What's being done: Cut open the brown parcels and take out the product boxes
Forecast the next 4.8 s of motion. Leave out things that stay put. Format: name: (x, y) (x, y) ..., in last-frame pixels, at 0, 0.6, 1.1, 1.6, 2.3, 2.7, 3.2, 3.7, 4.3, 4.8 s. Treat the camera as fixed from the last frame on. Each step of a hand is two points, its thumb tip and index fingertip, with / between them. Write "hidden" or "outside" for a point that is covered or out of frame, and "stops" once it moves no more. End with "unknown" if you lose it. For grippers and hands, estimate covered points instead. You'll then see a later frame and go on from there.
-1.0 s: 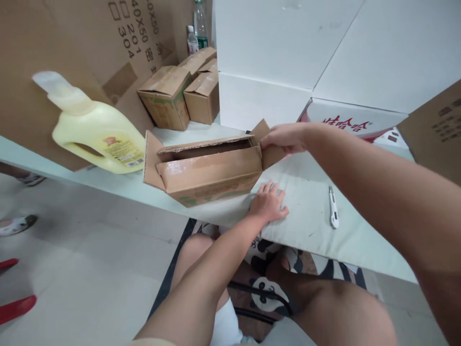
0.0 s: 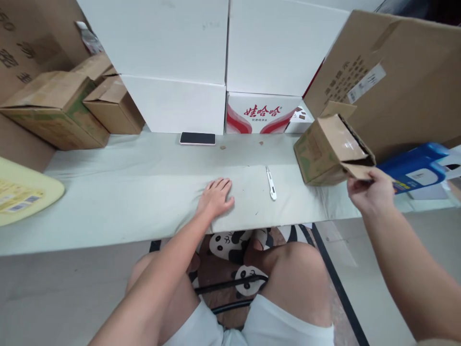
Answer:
open green-printed cardboard box: (258, 116) (312, 120) stops
small taped brown parcel: (115, 106) (115, 106) (115, 106) (115, 106) (117, 111) (129, 146) (216, 182) (220, 183) (231, 186) (234, 189)
white utility knife: (271, 184) (271, 184) (271, 184) (271, 184) (271, 184) (271, 184) (271, 184) (271, 184) (270, 175) (293, 169)
left hand: (231, 196)/(232, 183) (231, 196)/(231, 183) (224, 191)/(225, 182) (176, 180)/(178, 179) (161, 175)/(162, 176) (107, 177)/(101, 179) (183, 176)/(185, 163) (196, 189)/(189, 171) (204, 193)/(194, 176) (204, 187)/(198, 182)

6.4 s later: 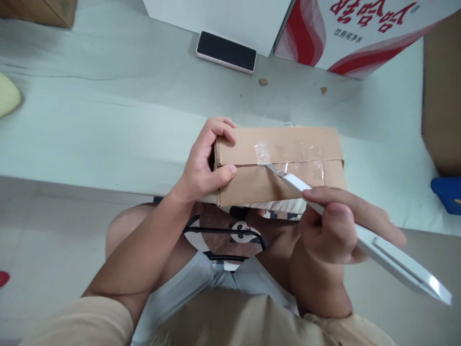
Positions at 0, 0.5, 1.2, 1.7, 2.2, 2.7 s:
small taped brown parcel: (279, 165) (279, 165) (275, 159) (272, 161) (267, 175) (263, 173)
white utility knife: (360, 235) (354, 191) (351, 167) (338, 158) (321, 159) (321, 159)
left hand: (245, 174)/(232, 144) (241, 167)/(231, 143) (236, 153)/(211, 132) (236, 135)/(229, 138) (241, 157)/(240, 164) (212, 161)/(198, 171)

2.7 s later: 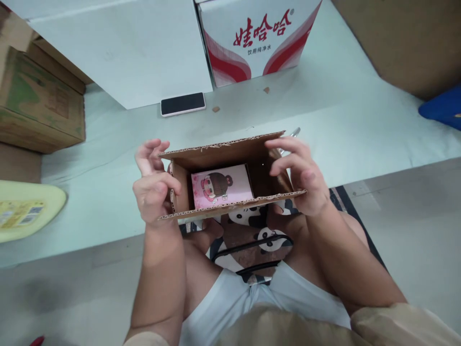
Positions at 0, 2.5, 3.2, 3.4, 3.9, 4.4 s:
small taped brown parcel: (230, 178) (163, 163) (154, 152) stops
pink cartoon product box: (222, 187) hidden (246, 173) (245, 171) (253, 179) (264, 65)
left hand: (160, 186)/(172, 196) (61, 197)/(115, 203) (228, 173)/(221, 167) (235, 174)/(236, 167) (253, 201)/(233, 157) (254, 136)/(197, 62)

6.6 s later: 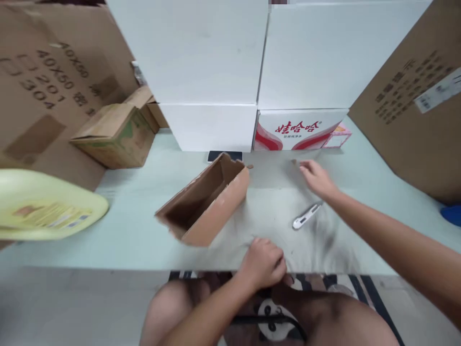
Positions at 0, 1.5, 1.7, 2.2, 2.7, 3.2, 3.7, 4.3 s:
small taped brown parcel: (206, 201) (390, 185) (392, 170) (357, 135) (346, 140) stops
left hand: (281, 261)/(276, 265) (276, 278)/(271, 289) (270, 256)/(266, 268) (275, 235)/(272, 244) (269, 230)/(266, 239) (275, 276)/(272, 283) (261, 299)/(256, 317) (258, 298)/(253, 308)

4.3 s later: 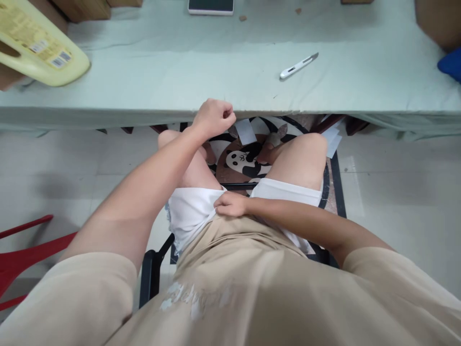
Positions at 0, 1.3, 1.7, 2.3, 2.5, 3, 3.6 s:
long taped brown parcel: outside outside outside outside outside (222, 13) (237, 47)
left hand: (230, 117)/(226, 122) (254, 63)/(248, 73) (189, 19)/(189, 31) (148, 27)/(144, 39) (146, 28)/(141, 40) (94, 27)/(108, 50) outside
right hand: (217, 210)/(224, 215) (227, 141)/(223, 141) (201, 54)/(200, 54) outside outside outside (271, 15)/outside

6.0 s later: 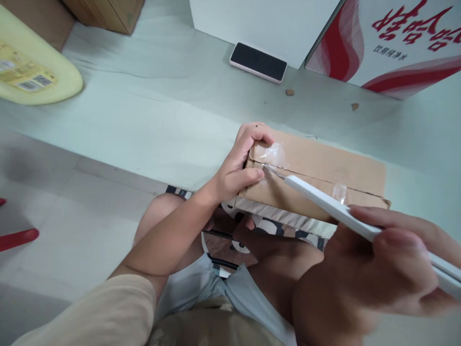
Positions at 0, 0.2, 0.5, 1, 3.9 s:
long taped brown parcel: (317, 180) (317, 180) (320, 178) (320, 175) (327, 182)
white utility knife: hidden (363, 223) (363, 225) (364, 228) (395, 230)
left hand: (268, 175)/(270, 148) (265, 180)/(273, 147) (264, 179)/(273, 145) (267, 179)/(272, 146) (256, 165)/(267, 145)

